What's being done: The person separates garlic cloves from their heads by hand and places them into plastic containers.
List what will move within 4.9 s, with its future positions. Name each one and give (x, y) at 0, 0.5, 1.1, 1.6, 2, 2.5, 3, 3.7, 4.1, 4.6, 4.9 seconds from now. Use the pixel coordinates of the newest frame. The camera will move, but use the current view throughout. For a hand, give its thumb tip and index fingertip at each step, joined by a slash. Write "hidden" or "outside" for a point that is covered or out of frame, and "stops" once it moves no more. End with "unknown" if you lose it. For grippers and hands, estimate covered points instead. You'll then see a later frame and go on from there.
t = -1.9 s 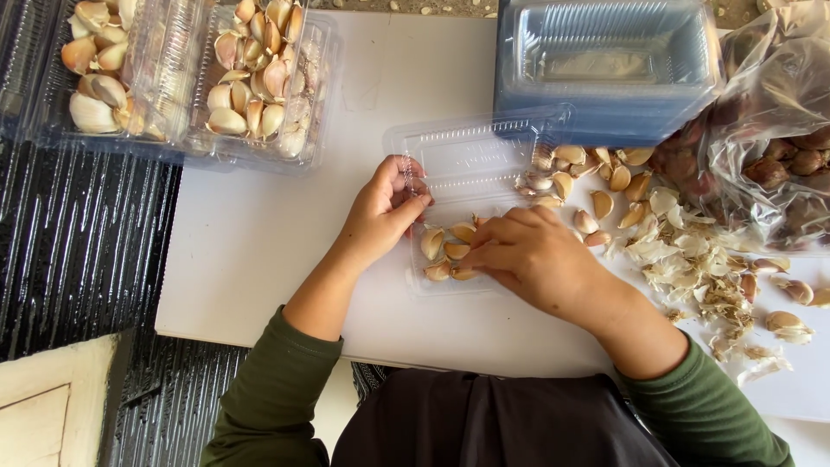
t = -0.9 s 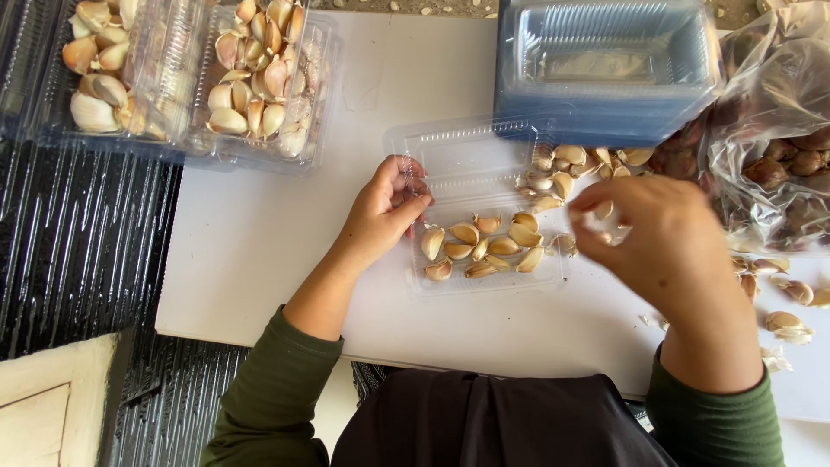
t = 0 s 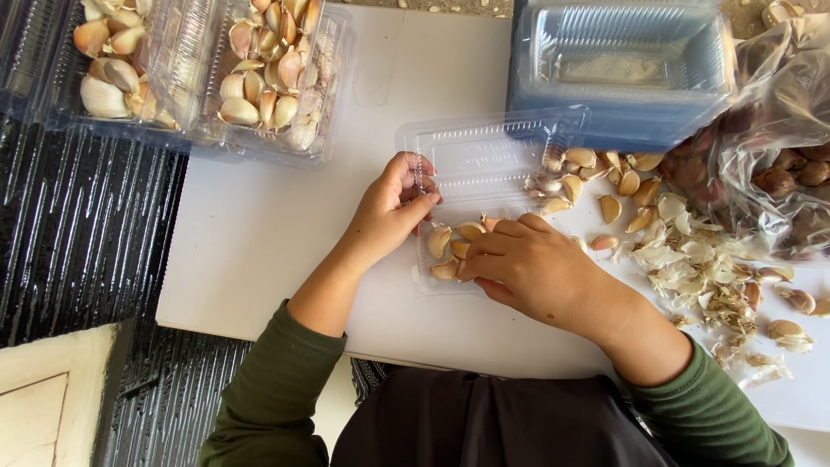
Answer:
pale yellow garlic clove: (556, 205) (558, 206) (560, 207) (533, 222) (501, 232) stops
tan garlic clove: (610, 208) (610, 208) (610, 208) (610, 208) (610, 208) (610, 208) (610, 208) (609, 207) (619, 198) (510, 234) (445, 255)
right hand: (473, 278)/(477, 276) (553, 204)/(554, 202) (559, 216)/(562, 195) (529, 231)/(545, 214) (507, 230)/(510, 221) (502, 226)/(503, 219) (499, 228)/(489, 223) (608, 202)/(627, 192) (620, 198)/(629, 189) (444, 254)/(445, 250) (466, 240)/(459, 235)

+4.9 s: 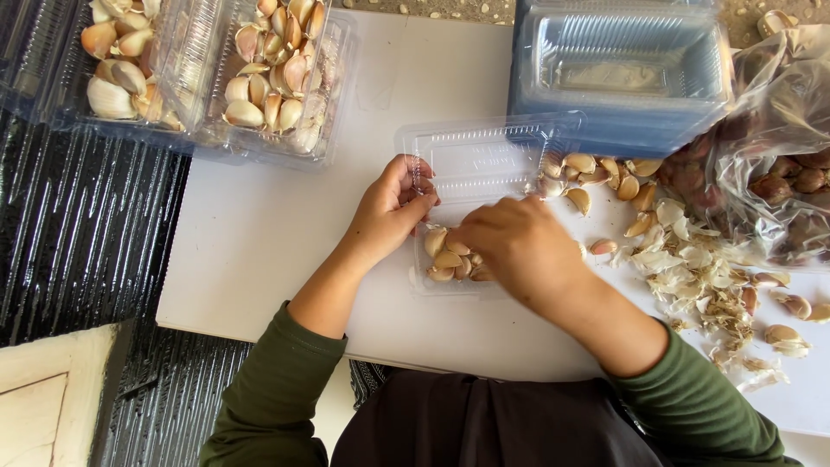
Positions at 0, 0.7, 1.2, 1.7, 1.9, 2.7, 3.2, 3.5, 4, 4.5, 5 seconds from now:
yellow crescent garlic clove: (578, 200) (578, 200) (578, 200) (578, 200) (584, 201) (483, 260) stops
round pale garlic clove: (572, 250) (572, 250) (572, 250) (572, 250) (572, 250) (572, 250) (572, 250) (578, 249) (524, 234) stops
right hand: (467, 243)/(461, 238) (497, 248)/(497, 244) (502, 239)/(504, 231) (580, 202)/(599, 196) (582, 206)/(600, 205) (492, 252)/(500, 251) (607, 259)/(605, 244) (576, 253)/(585, 242) (533, 234)/(524, 223) (608, 174)/(608, 168) (522, 239)/(522, 223)

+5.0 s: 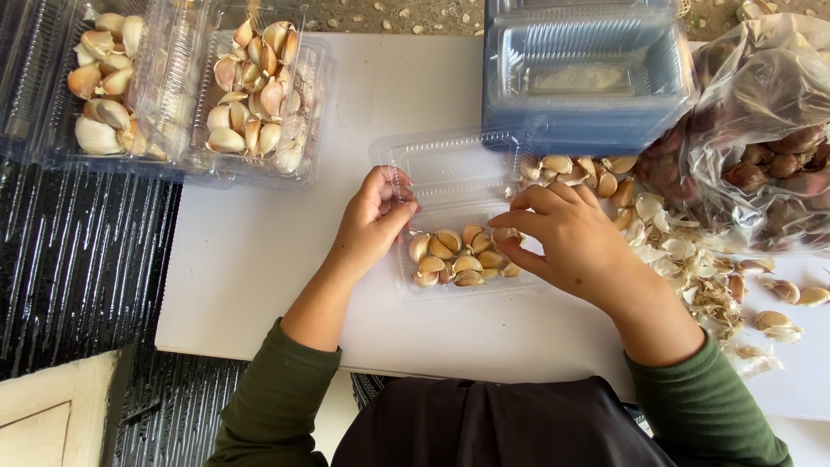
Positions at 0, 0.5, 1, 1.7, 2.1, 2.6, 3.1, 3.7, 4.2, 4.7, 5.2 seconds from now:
small brown garlic clove: hidden hidden hidden hidden (579, 192) (582, 194) (492, 238) (485, 237) (481, 242) stops
pinkish tan garlic clove: hidden hidden hidden hidden hidden hidden hidden hidden hidden (585, 191) (563, 174)
right hand: (503, 242)/(501, 227) (497, 250)/(498, 232) (591, 178)/(585, 166) (574, 193)/(583, 190) (602, 192)/(584, 179) (572, 198)/(579, 192) (497, 231)/(499, 227) (491, 235)/(498, 230) (614, 190)/(615, 178) (599, 196)/(598, 177) (561, 181)/(575, 173)

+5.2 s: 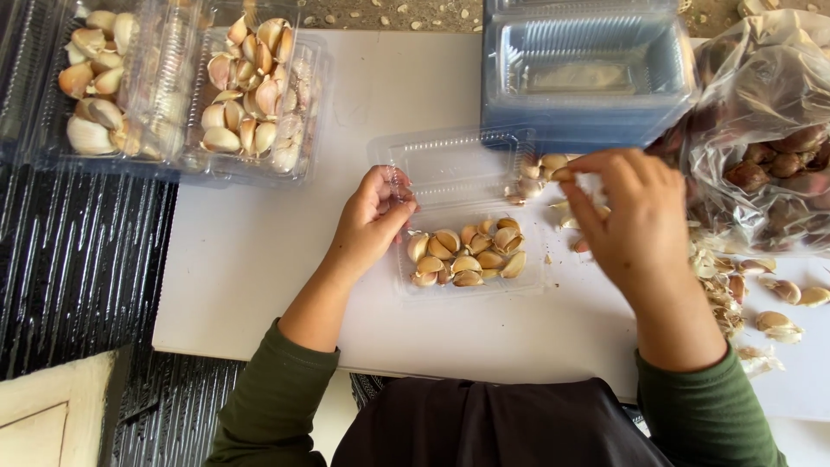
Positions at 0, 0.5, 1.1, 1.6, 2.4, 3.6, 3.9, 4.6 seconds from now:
clear plastic clamshell container: (463, 226) (467, 222) (466, 222) (464, 227) (467, 253) (441, 215) (399, 116) (234, 70)
pinkish tan garlic clove: (563, 174) (435, 249) (444, 253) (440, 248) hidden hidden hidden hidden
left hand: (410, 206)/(406, 190) (409, 209)/(408, 189) (409, 207)/(408, 188) (408, 205)/(403, 183) (420, 252)/(395, 212) (233, 231)/(165, 190) (164, 169)/(110, 116) (259, 185)/(224, 156)
right hand: (561, 181)/(575, 173) (439, 246)/(445, 241) (454, 246)/(456, 241) (447, 237)/(452, 229) (525, 257)/(545, 207) (498, 203)/(461, 176) (474, 94)/(453, 107) outside

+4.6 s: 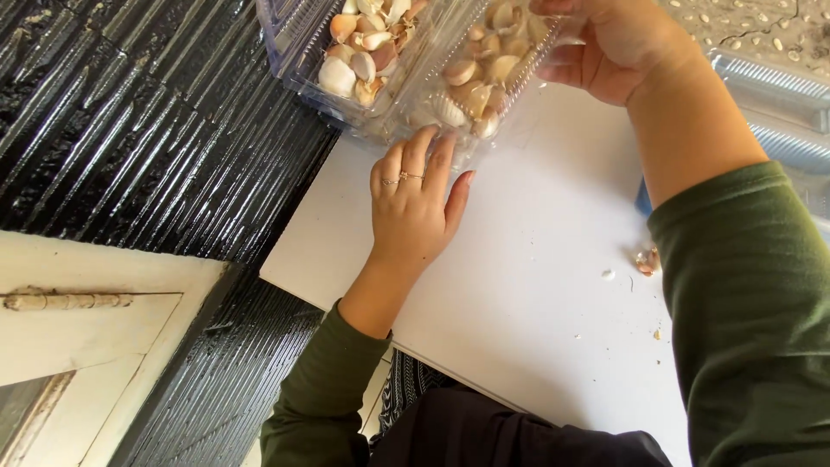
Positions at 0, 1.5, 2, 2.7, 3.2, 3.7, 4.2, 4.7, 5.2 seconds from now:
clear plastic clamshell container: (477, 67) (455, 79) (454, 82) (435, 64) stops
left hand: (468, 171)/(450, 135) (449, 157)/(428, 137) (433, 156)/(412, 149) (658, 234)/(658, 236) (718, 263)/(725, 262) (689, 255)/(696, 257) (687, 260)/(693, 262) (681, 268)/(689, 270) (681, 275)/(686, 277)
right hand: outside (536, 15)/(531, 4) (535, 23)/(536, 16) (663, 203)/(645, 196) (657, 277)/(667, 267) (747, 295)/(743, 288) (757, 299)/(773, 296) (765, 302)/(772, 285) (744, 298)/(774, 295)

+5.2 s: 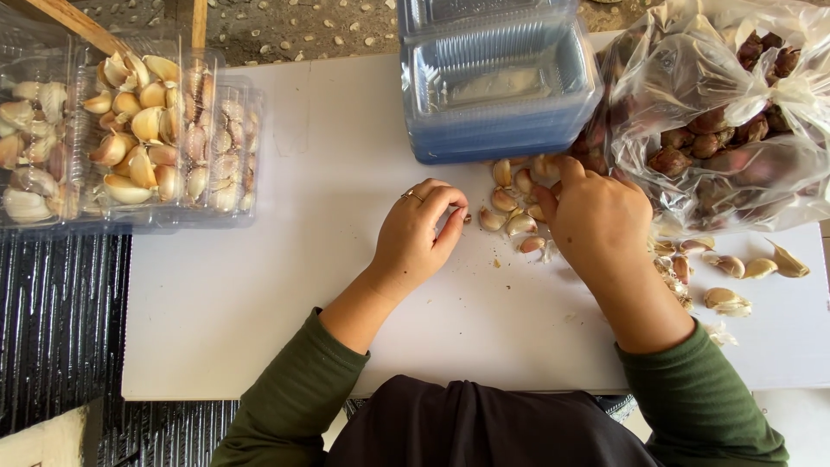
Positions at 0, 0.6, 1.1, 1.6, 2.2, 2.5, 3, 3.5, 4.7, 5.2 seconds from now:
cream unpeeled garlic clove: (760, 267) (760, 267) (760, 267) (719, 291) (738, 287) (763, 267) (521, 185) hidden hidden hidden
pinkish unpeeled garlic clove: (729, 266) (729, 266) (729, 266) (726, 269) (722, 272) (706, 250) (492, 190) hidden hidden hidden
garlic piece with papery skin: (725, 301) (725, 301) (725, 301) (725, 301) (725, 301) (725, 301) (725, 301) hidden (735, 309) (747, 291)
left hand: (460, 209)/(461, 210) (585, 275)/(599, 263) (712, 257)/(730, 245) (695, 262)/(709, 259) (713, 260)/(724, 269) (707, 277)/(736, 247) (491, 209)/(489, 194) (579, 225)/(583, 228) (710, 290)/(720, 296) (745, 302)/(741, 289)
right hand: (543, 193)/(567, 176) (717, 227)/(705, 210) (819, 265)/(829, 233) (706, 269)/(721, 258) (716, 275)/(734, 270) (729, 247)/(758, 249) (506, 192)/(520, 180) (661, 212)/(656, 199) (734, 318)/(732, 303) (772, 302)/(765, 292)

